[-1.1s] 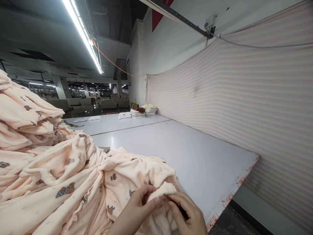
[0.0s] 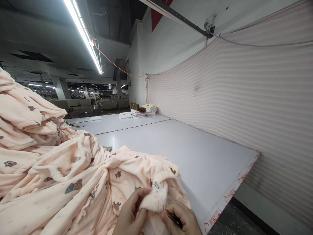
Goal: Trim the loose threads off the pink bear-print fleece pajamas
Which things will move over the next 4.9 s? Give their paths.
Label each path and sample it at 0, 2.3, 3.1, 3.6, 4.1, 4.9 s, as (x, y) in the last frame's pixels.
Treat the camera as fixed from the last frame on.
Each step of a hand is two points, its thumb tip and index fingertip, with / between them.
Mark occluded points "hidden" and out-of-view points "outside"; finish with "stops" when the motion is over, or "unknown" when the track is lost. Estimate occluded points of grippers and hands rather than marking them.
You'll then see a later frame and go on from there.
black thread snips: (175, 219) (160, 205) (183, 182) (185, 197) (182, 194) (162, 198)
pink bear-print fleece pajama pants: (154, 210) (140, 209) (119, 207) (104, 200) stops
pink bear-print fleece pajama pants: (156, 170) (156, 170) (160, 187) (163, 189) (161, 192) (146, 205)
left hand: (149, 205)/(150, 191) (139, 197)/(138, 188) (109, 203)/(106, 185) (163, 199)/(163, 184) (159, 204)/(159, 190) (142, 186)/(146, 186)
right hand: (163, 211)/(164, 218) (162, 204)/(155, 204) (177, 181)/(179, 182) (177, 195)/(176, 188) (177, 192)/(174, 185) (159, 204)/(156, 193)

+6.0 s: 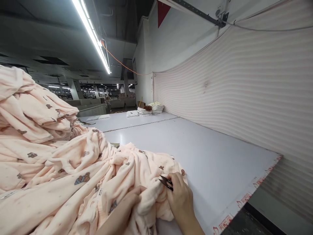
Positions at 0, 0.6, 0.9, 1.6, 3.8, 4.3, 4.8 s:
black thread snips: (167, 183) (155, 201) (166, 189) (173, 171) (154, 232) (190, 179) (182, 205)
pink bear-print fleece pajama pants: (148, 199) (139, 208) (139, 206) (128, 205) (127, 216) (122, 205) (117, 194)
pink bear-print fleece pajama pants: (166, 164) (166, 164) (166, 164) (166, 164) (166, 164) (168, 181) (169, 192)
left hand: (143, 198)/(150, 200) (133, 201)/(144, 195) (129, 214)/(144, 197) (107, 201)/(107, 206) (117, 213)/(115, 200) unknown
right hand: (171, 183)/(166, 180) (156, 203)/(153, 194) (160, 193)/(160, 180) (165, 170)/(161, 168) (151, 228)/(149, 223) (183, 175)/(182, 175) (176, 198)/(175, 196)

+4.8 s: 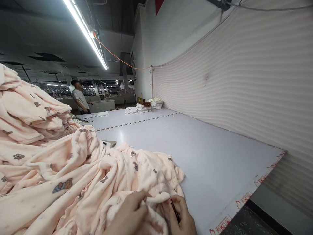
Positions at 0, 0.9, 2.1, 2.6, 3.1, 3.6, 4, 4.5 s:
black thread snips: (175, 210) (164, 208) (160, 210) (170, 211) (165, 214) (160, 217) (161, 218) (186, 180)
pink bear-print fleece pajama pants: (153, 206) (143, 209) (144, 206) (150, 202) (144, 206) (139, 205) (139, 205) (126, 191)
pink bear-print fleece pajama pants: (164, 171) (164, 171) (164, 171) (164, 171) (164, 171) (164, 171) (164, 171) (159, 177)
left hand: (146, 210)/(155, 203) (145, 211)/(149, 205) (143, 199)/(145, 195) unknown
right hand: (169, 202)/(169, 199) (157, 207)/(159, 194) (158, 206)/(153, 201) (165, 213)/(162, 217) unknown

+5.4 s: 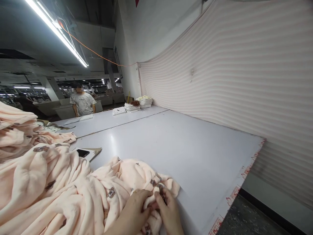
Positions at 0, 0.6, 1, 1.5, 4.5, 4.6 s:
black thread snips: (162, 194) (160, 206) (164, 196) (147, 202) (168, 198) (163, 194)
pink bear-print fleece pajama pants: (150, 200) (139, 210) (139, 212) (126, 216) (141, 213) (145, 214)
left hand: (147, 208)/(154, 197) (140, 189)/(144, 191) (138, 200)/(140, 197) (133, 200)/(132, 190) (136, 225)/(138, 220) (140, 219)/(138, 222)
right hand: (157, 191)/(155, 188) (154, 203)/(152, 192) (158, 198)/(159, 189) (147, 204)/(143, 194) (160, 195)/(158, 193) (161, 197)/(160, 194)

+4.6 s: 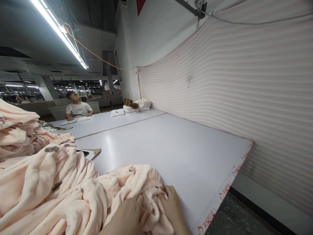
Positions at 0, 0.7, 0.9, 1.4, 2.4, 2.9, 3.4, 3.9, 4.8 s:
black thread snips: (164, 190) (156, 211) (165, 203) (158, 204) (161, 199) (161, 196) (174, 172) (152, 172) (147, 197)
pink bear-print fleece pajama pants: (151, 202) (149, 196) (145, 205) (143, 204) (144, 206) (143, 209) (150, 203) (145, 199) (142, 201)
left hand: (144, 210)/(142, 213) (150, 201)/(153, 191) (147, 192)/(146, 183) (146, 204)/(146, 194) (138, 197)/(147, 200) (140, 216)/(148, 200) (137, 205)/(144, 192) (133, 201)/(134, 169) (142, 217)/(148, 181)
right hand: (162, 193)/(161, 190) (159, 207)/(155, 207) (157, 208)/(157, 204) (154, 203)/(149, 196) (158, 198)/(154, 191) (159, 197)/(156, 189) (169, 172)/(167, 175) (150, 171)/(148, 172) (141, 196)/(139, 198)

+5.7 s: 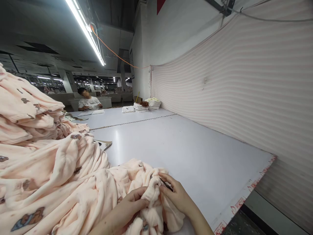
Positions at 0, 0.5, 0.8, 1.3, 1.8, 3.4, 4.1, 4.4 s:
black thread snips: (167, 185) (190, 168) (194, 171) (186, 171) (198, 201) (171, 205) (151, 212) (176, 202)
pink bear-print fleece pajama pants: (154, 204) (157, 199) (158, 200) (155, 203) (146, 197) (151, 201) (142, 203) (150, 210)
left hand: (153, 203)/(158, 193) (137, 192)/(143, 190) unknown
right hand: (161, 185)/(158, 176) (182, 167)/(184, 175) (186, 170)/(186, 176) (179, 171)/(179, 178) (194, 192)/(186, 192) (159, 206)/(162, 191) (151, 206)/(150, 194) (166, 196)/(166, 204)

